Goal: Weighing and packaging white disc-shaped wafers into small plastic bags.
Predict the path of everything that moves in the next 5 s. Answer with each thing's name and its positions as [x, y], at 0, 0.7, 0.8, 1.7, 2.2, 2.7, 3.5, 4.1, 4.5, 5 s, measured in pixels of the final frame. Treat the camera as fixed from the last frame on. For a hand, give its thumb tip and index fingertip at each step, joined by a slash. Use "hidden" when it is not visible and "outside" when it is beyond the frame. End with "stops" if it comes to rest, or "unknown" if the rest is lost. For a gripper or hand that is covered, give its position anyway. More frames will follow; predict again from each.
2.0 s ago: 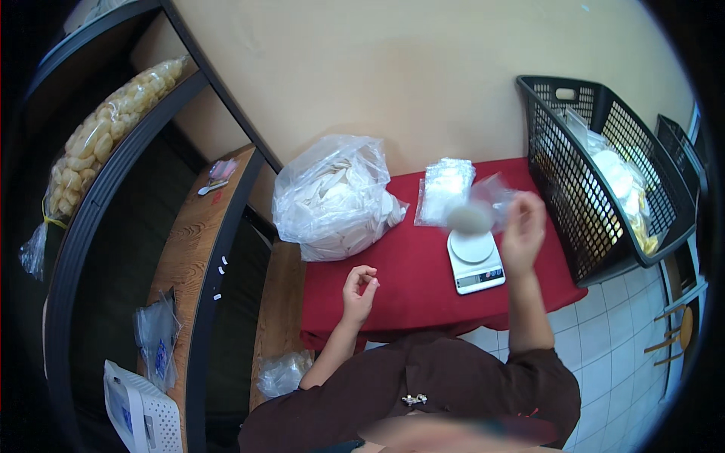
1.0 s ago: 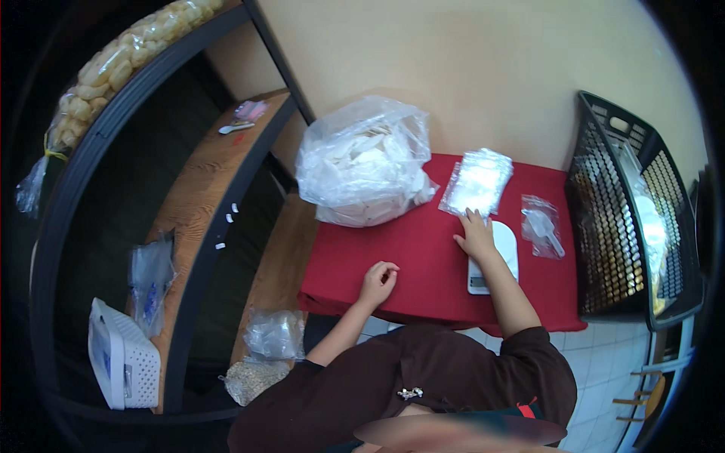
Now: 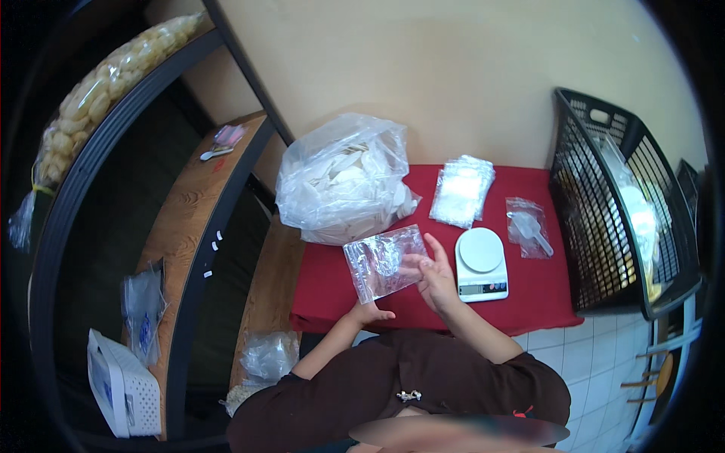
small clear zip bag: [385, 262] [397, 285] [397, 285] [426, 298] [367, 279] [335, 274] [361, 255] [339, 278] [318, 291] [348, 263]
white disc wafer: hidden hidden hidden hidden hidden hidden [355, 261] [331, 285] [311, 298] hidden
chipped white disc wafer: hidden hidden hidden hidden hidden hidden hidden hidden [354, 164] [352, 248]
left hand: [397, 311]/[380, 270] [402, 323]/[381, 248] [405, 321]/[384, 250] [437, 318]/[433, 279] [387, 300]/[361, 254] [351, 291]/[320, 248] [381, 273]/[330, 234] [360, 293]/[315, 257] [341, 304]/[296, 271] [370, 281]/[323, 243]
right hand: [425, 258]/[423, 237] [416, 289]/[405, 281] [416, 290]/[407, 280] [424, 318]/[425, 288] [395, 228]/[386, 219] [368, 177]/[364, 164] [387, 271]/[371, 256] [364, 168]/[347, 164] [363, 164]/[356, 156] [360, 234]/[358, 222]

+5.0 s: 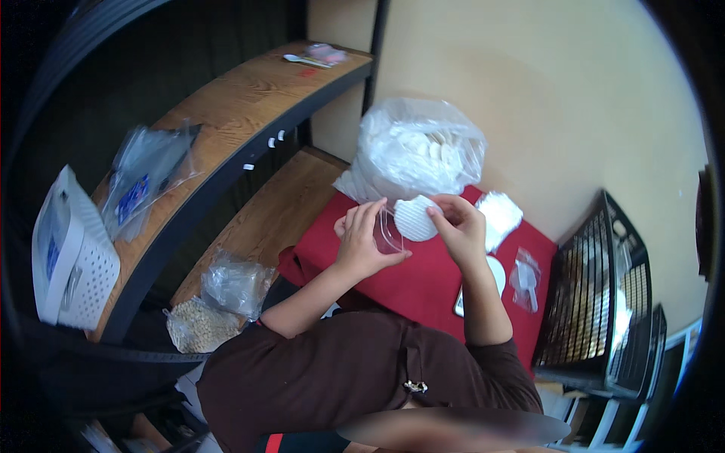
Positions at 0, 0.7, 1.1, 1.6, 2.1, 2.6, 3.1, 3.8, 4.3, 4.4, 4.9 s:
small clear zip bag: [387, 230] [396, 234] [391, 232] [387, 239] [387, 245] [389, 247] [387, 245] [396, 223] [406, 241] [405, 241] [399, 243]
chipped white disc wafer: [415, 219] [404, 226] [386, 230] hidden hidden hidden hidden hidden hidden hidden hidden
white disc wafer: hidden hidden hidden hidden hidden hidden hidden [438, 208] [424, 237] [422, 238] [433, 236]
left hand: [404, 256]/[382, 200] [411, 257]/[393, 198] [404, 249]/[388, 196] [393, 258]/[388, 213] [390, 265]/[390, 218] [392, 267]/[391, 221] [392, 269]/[391, 222] [412, 246]/[394, 193] [418, 263]/[410, 208] stops
right hand: [430, 209]/[432, 199] [416, 233]/[418, 223] [403, 229]/[403, 214] [425, 148]/[421, 139] [402, 136]/[396, 117] [392, 139]/[379, 122] [396, 138]/[386, 125] [448, 214]/[452, 201] [431, 242]/[442, 224] [430, 245]/[439, 225] [443, 236]/[455, 215]

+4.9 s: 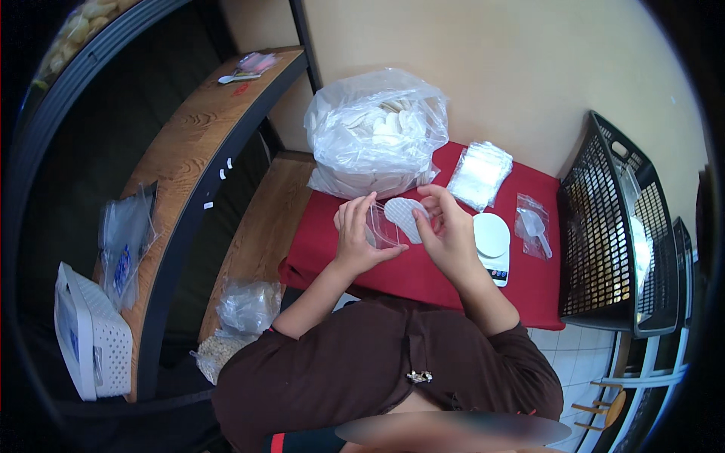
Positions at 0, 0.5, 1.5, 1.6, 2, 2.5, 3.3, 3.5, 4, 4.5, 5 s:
small clear zip bag: [383, 228] [381, 226] [409, 256] [408, 256] [422, 255] [468, 256] [491, 239] [492, 238] [492, 238] [492, 237] [455, 287]
white disc wafer: [406, 217] [379, 226] hidden hidden hidden hidden hidden hidden hidden hidden hidden
left hand: [404, 248]/[374, 193] [399, 243]/[370, 192] [426, 269]/[420, 219] [427, 269]/[417, 216] [440, 268]/[432, 219] [515, 295]/[538, 269] [483, 274]/[498, 236] [435, 257]/[434, 219] [397, 252]/[386, 223] [398, 251]/[389, 229] [456, 274]/[456, 257]
right hand: [417, 214]/[423, 189] [397, 224]/[404, 193] [431, 256]/[431, 242] [469, 259]/[473, 241] [537, 306]/[542, 296] [494, 285]/[512, 265] [519, 248]/[517, 240] [523, 245]/[528, 239] [533, 250]/[532, 243] [509, 253]/[522, 243] [474, 276]/[475, 267]

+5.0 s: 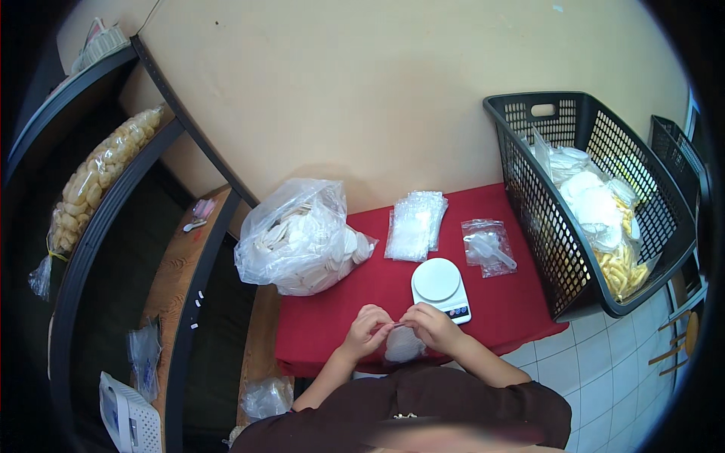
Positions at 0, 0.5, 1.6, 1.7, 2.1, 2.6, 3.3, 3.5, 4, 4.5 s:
small clear zip bag: [403, 342] [387, 323] [335, 320] [330, 322] [319, 333] [344, 291] hidden hidden hidden hidden
small clear zip bag: hidden hidden hidden hidden hidden [391, 236] [391, 236] [391, 236] [402, 231] [288, 292]
left hand: [393, 332]/[388, 317] [377, 320]/[371, 318] [310, 318]/[311, 315] [306, 317]/[307, 316] [301, 323]/[302, 322] [301, 328]/[295, 310] [309, 334]/[310, 320] [309, 335]/[312, 322] [291, 340]/[293, 331] [311, 351]/[312, 324]
right hand: [412, 328]/[404, 321] [398, 324]/[396, 318] [347, 311]/[340, 301] [341, 312]/[334, 303] [331, 325]/[322, 311] [367, 277]/[362, 272] [479, 217]/[485, 196] [424, 261]/[424, 242] [416, 248]/[416, 247] [355, 285]/[346, 275]

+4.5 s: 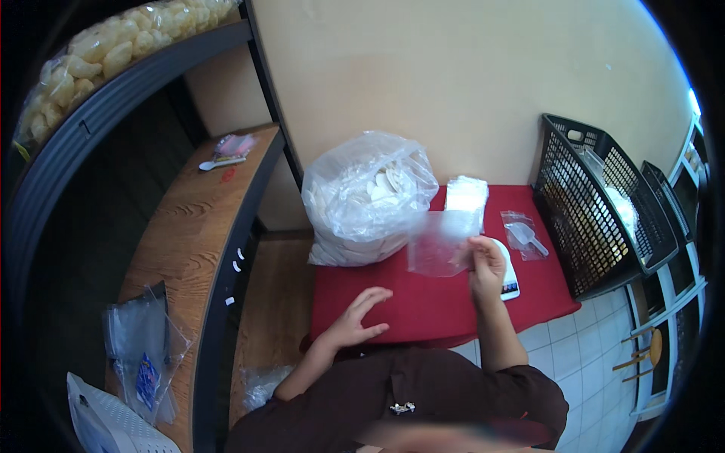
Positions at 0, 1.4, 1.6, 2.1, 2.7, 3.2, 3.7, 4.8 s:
small clear zip bag: [442, 243] [383, 304] [387, 299] [382, 306] [363, 310] [350, 311] [342, 310] [410, 260]
left hand: [387, 327]/[389, 295] [401, 320]/[386, 263] [396, 319]/[386, 267] [395, 332]/[377, 270] [382, 322]/[362, 283] [376, 330]/[346, 278] [362, 331]/[336, 283] [427, 274]/[378, 238]
right hand: [478, 245]/[470, 235] [398, 307]/[383, 296] [390, 309]/[391, 280] [390, 322]/[390, 289] [370, 324]/[367, 289] [397, 203]/[395, 198] [390, 180]/[383, 181] [446, 228]/[449, 204]

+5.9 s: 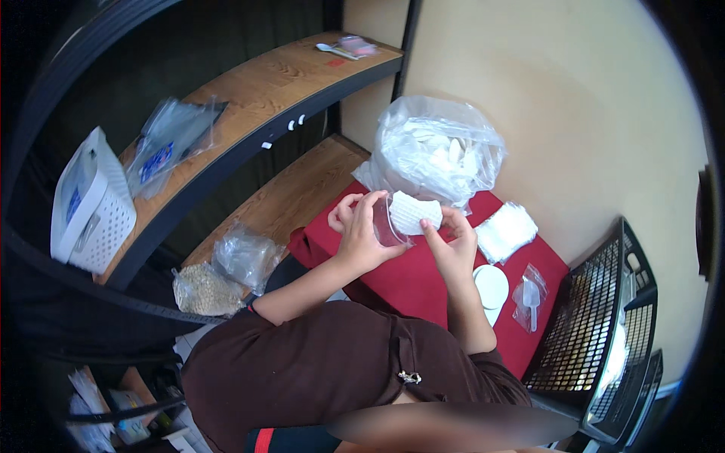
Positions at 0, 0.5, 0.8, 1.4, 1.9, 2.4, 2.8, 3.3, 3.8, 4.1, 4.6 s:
small clear zip bag: [389, 222] [397, 219] [373, 212] [353, 220] [370, 219] [409, 241] [447, 267] [475, 290] [457, 283] [439, 262] [409, 244]
chipped white disc wafer: [413, 214] [398, 217] hidden hidden hidden hidden hidden hidden hidden hidden hidden
white disc wafer: hidden hidden hidden hidden [457, 177] [448, 243] [477, 283] [492, 301] [466, 286] [446, 262] [411, 246]
left hand: [404, 247]/[383, 194] [403, 244]/[386, 190] [389, 240]/[365, 184] [369, 245]/[347, 191] [385, 245]/[363, 190] [422, 268]/[413, 213] [446, 289]/[463, 244] [466, 308]/[492, 270] [454, 304]/[466, 257] [439, 279]/[453, 235] [412, 266]/[424, 219]
right hand: [423, 222]/[431, 211] [407, 231]/[417, 203] [442, 180]/[449, 166] [465, 160]/[478, 158] [460, 190]/[467, 184] [453, 263]/[472, 246] [485, 294]/[494, 274] [493, 307]/[505, 298] [458, 297]/[472, 275] [440, 270]/[451, 248] [407, 249]/[413, 231]

